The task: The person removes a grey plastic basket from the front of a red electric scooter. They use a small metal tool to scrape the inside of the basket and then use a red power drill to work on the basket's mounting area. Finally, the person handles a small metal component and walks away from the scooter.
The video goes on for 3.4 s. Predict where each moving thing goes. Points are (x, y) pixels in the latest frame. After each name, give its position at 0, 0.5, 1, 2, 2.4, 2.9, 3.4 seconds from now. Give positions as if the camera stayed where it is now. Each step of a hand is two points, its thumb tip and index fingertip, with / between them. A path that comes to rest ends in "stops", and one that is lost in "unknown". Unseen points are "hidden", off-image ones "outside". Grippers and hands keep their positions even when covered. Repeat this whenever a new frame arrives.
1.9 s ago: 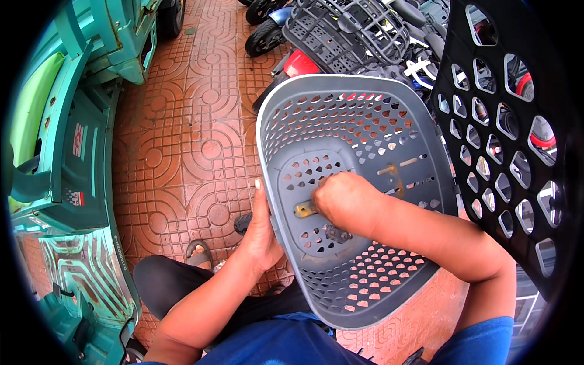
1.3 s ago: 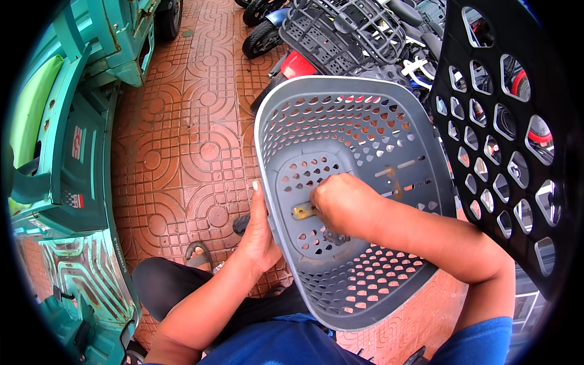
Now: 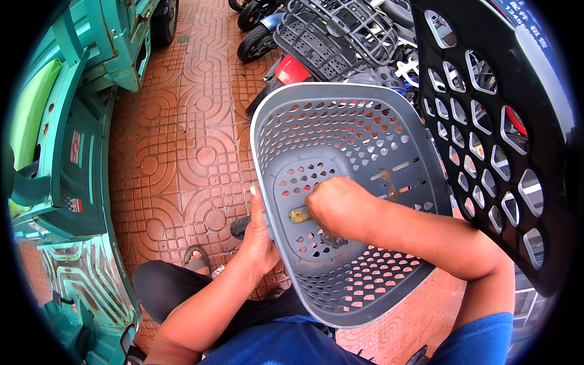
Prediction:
right hand: (324, 217)/(328, 214) (325, 205)/(326, 204) (330, 209)/(328, 206) (324, 215)/(328, 211) (325, 219)/(327, 216) (323, 218)/(327, 215) (330, 225)/(328, 213)

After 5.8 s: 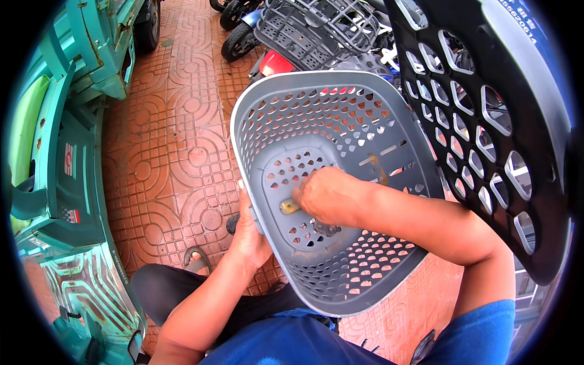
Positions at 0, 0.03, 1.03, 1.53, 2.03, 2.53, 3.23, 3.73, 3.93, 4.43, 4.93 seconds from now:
small dark metal mounting plate: (326, 229) (326, 229) (326, 229) (326, 229) (326, 229) (326, 229) (326, 229) (326, 229) (324, 229) (302, 213) (292, 206)
right hand: (316, 204)/(314, 196) (317, 204)/(315, 196) (315, 204)/(316, 199) (314, 204)/(318, 202) (304, 200)/(316, 198) (300, 204)/(314, 200) (305, 200)/(308, 195) (331, 216)/(326, 204) (336, 235)/(339, 213) (315, 214)/(318, 204) (303, 205)/(301, 197)

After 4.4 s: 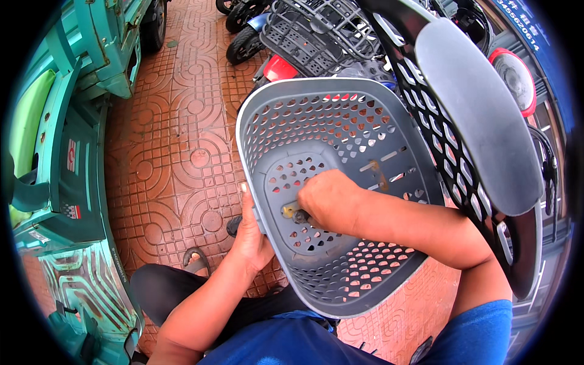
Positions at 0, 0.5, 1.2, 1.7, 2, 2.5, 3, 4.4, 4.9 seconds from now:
small dark metal mounting plate: (303, 216) (293, 209) (293, 209) (292, 208) (294, 203) (293, 204) (294, 208) (294, 201) (293, 208)
right hand: (316, 217)/(318, 208) (304, 209)/(302, 200) (311, 209)/(305, 200) (309, 208)/(302, 201) (309, 207)/(302, 201) (309, 206)/(299, 198) (309, 205)/(306, 200) (316, 207)/(315, 208) (310, 204)/(305, 201)

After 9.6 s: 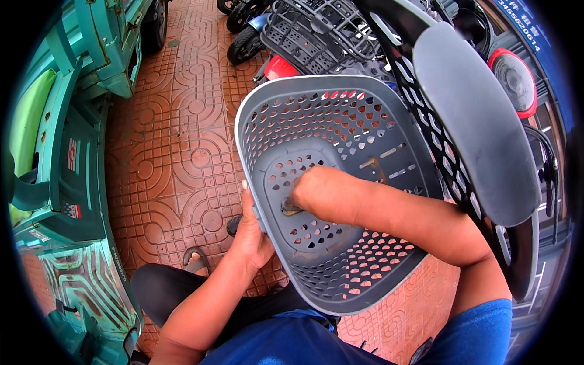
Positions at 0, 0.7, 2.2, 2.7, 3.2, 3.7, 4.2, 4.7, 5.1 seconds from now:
right hand: (314, 203)/(308, 203) (318, 207)/(317, 206) (317, 209)/(316, 201) (309, 209)/(307, 200) (303, 192)/(309, 187) (304, 205)/(293, 196) (307, 199)/(285, 190) (298, 212)/(292, 203) (299, 207)/(292, 204)

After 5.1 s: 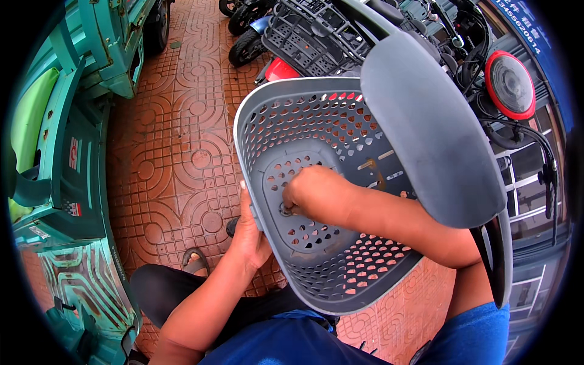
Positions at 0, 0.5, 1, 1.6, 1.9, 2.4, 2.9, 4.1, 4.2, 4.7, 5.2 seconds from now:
grey plastic basket with lid: (332, 193) (335, 194) (348, 200) (336, 193) (335, 193) (337, 193) (336, 193) (338, 195) stops
small dark metal mounting plate: (289, 209) (292, 210) (301, 214) (288, 211) (285, 211) (286, 211) (287, 211) (288, 212) (287, 213) (290, 214) hidden
left hand: (241, 182)/(285, 181) (242, 180)/(287, 181) (259, 186)/(301, 191) (241, 180)/(284, 185) (242, 184)/(283, 188) (242, 180)/(281, 189) (243, 183)/(281, 185) (246, 185)/(284, 191) stops
right hand: (299, 208)/(293, 205) (307, 208)/(300, 206) (319, 218)/(317, 215) (307, 212)/(304, 210) (304, 211)/(302, 210) (304, 212)/(303, 210) (301, 210)/(300, 202) (298, 213)/(301, 207) (297, 213)/(300, 205) (309, 212)/(306, 212) (307, 215)/(308, 213)

